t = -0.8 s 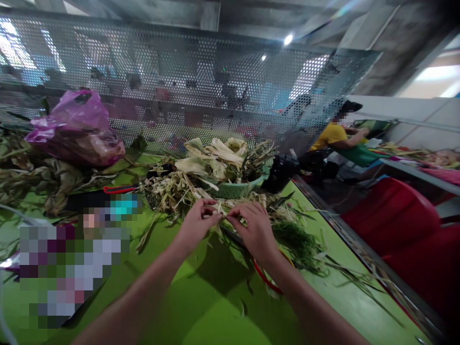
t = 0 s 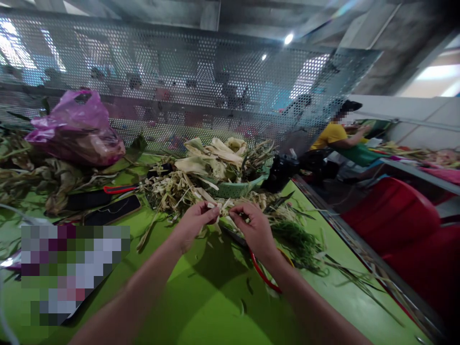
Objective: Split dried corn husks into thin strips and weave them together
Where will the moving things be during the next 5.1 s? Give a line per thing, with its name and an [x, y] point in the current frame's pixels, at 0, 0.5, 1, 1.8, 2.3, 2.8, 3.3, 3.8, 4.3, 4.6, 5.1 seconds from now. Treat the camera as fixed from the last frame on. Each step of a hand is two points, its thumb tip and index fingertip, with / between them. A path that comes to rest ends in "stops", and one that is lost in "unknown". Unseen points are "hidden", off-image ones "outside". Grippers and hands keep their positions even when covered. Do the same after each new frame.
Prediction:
woven corn husk strips: [224, 212] [212, 208] [207, 210] [208, 205] [209, 203] [212, 205] [212, 206] [207, 201] [215, 208] [218, 212] [219, 213]
scissors with red and yellow handles: [253, 256] [253, 256] [252, 253] [265, 266] [255, 259] [246, 253] [237, 247] [253, 239] [260, 244] stops
left hand: [221, 210]/[219, 212] [214, 206]/[212, 211] [214, 207]/[212, 207] [205, 200]/[203, 202] [206, 200]/[205, 202] [211, 206]/[208, 209] [214, 207]/[211, 208] [210, 203]/[212, 202] [215, 210]/[216, 205] [216, 215]/[219, 210] [217, 217]/[220, 212]
right hand: [232, 213]/[232, 216] [252, 219]/[248, 216] [282, 275]/[264, 250] [271, 258]/[263, 233] unknown

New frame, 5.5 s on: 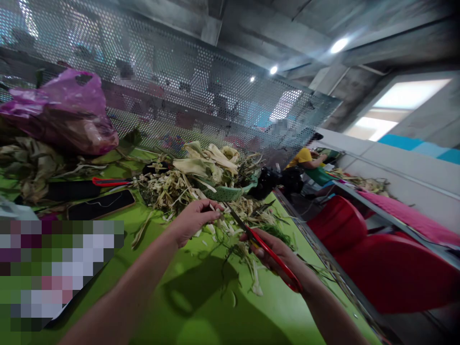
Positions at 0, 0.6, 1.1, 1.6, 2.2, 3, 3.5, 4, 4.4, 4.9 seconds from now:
scissors with red and yellow handles: [259, 241] [260, 240] [259, 241] [258, 241] [257, 241] [238, 244] stops
left hand: [222, 215]/[223, 211] [223, 214]/[222, 210] [224, 214]/[223, 210] [224, 217]/[224, 212] [223, 217]/[223, 213] [220, 212]/[218, 205] [222, 207]/[219, 210] [227, 213]/[221, 212] [227, 214]/[222, 215] [227, 223]/[224, 223]
right hand: [254, 246]/[242, 239] [257, 246]/[244, 237] [257, 250]/[241, 238] [255, 248]/[240, 239] [249, 246]/[243, 245] [238, 219]/[232, 215] [227, 210]/[228, 212] [232, 212]/[229, 214] stops

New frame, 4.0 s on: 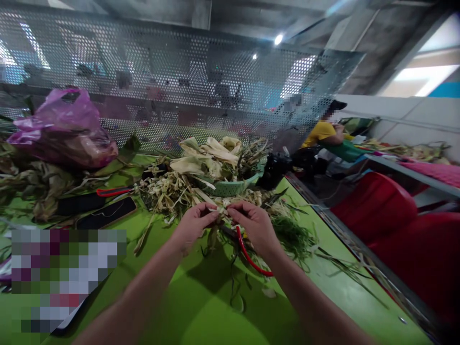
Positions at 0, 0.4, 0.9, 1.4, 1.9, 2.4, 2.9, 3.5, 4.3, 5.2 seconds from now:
left hand: [222, 213]/[218, 211] [223, 214]/[220, 214] [225, 222]/[223, 222] [226, 220]/[226, 219] [228, 222]/[224, 218] [227, 221]/[228, 223] [233, 221]/[231, 223] [230, 219]/[230, 223] [229, 216]/[231, 221] [226, 215]/[226, 219]

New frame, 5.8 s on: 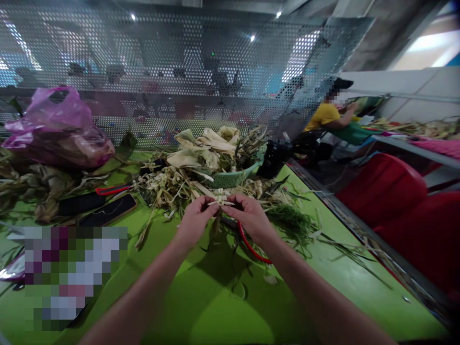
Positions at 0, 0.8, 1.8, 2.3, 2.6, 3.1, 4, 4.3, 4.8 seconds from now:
woven corn husk strips: [220, 203] [215, 204] [214, 205] [213, 208] [211, 205] [210, 205] [212, 203] [214, 203] [210, 203]
left hand: [221, 204]/[220, 206] [215, 200]/[213, 202] [217, 203]/[217, 203] [215, 201]/[215, 205] [212, 199]/[212, 205] [212, 196]/[214, 202] [213, 198]/[213, 201] [216, 202]/[215, 205] [207, 195]/[207, 200]
right hand: [223, 208]/[223, 207] [219, 209]/[221, 208] [219, 211]/[219, 211] [218, 214]/[218, 218] [217, 212]/[217, 214] [219, 208]/[219, 213] [219, 208]/[219, 209] [218, 209]/[219, 210] [218, 209]/[219, 206]

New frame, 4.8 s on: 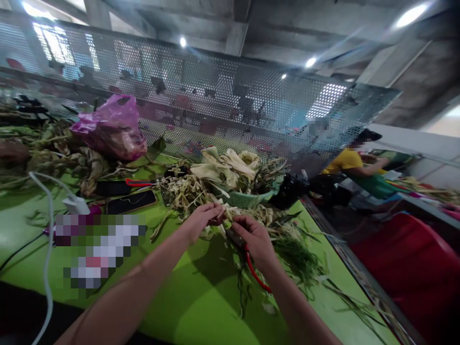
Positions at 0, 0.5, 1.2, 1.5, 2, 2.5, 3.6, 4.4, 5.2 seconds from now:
woven corn husk strips: [226, 217] [225, 215] [228, 215] [225, 215] [223, 213] [220, 208] stops
left hand: [226, 209]/[224, 214] [231, 215]/[226, 214] [231, 216]/[228, 214] [229, 215]/[228, 213] [228, 214]/[226, 210] [224, 211]/[222, 208] [225, 213]/[221, 208] [227, 218]/[226, 214] [227, 219]/[225, 215]
right hand: [233, 224]/[233, 222] [229, 226]/[231, 228] [229, 229]/[231, 229] [229, 229]/[229, 230] [231, 226]/[230, 228] [230, 216]/[228, 216] [227, 226]/[225, 229] [234, 223]/[232, 226] [229, 225]/[231, 229]

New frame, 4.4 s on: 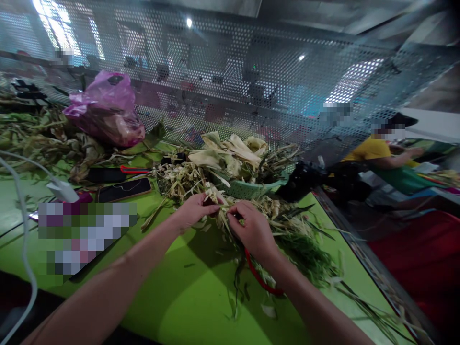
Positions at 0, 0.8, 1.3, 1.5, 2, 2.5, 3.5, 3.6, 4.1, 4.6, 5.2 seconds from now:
left hand: [224, 208]/[224, 204] [224, 210]/[223, 205] [223, 210]/[225, 203] [222, 208]/[225, 202] [223, 205]/[217, 210] [221, 210]/[215, 212] [222, 206]/[213, 210] [220, 205]/[215, 208] [221, 206]/[221, 206] [226, 211]/[222, 215] [226, 211]/[219, 216]
right hand: [232, 214]/[230, 217] [227, 216]/[230, 220] [232, 210]/[232, 219] [232, 211]/[231, 218] [228, 216]/[224, 218] [239, 207]/[230, 214] [231, 213]/[232, 217] [231, 212]/[231, 213] [237, 204]/[235, 201] [225, 216]/[226, 218] [225, 214]/[225, 213]

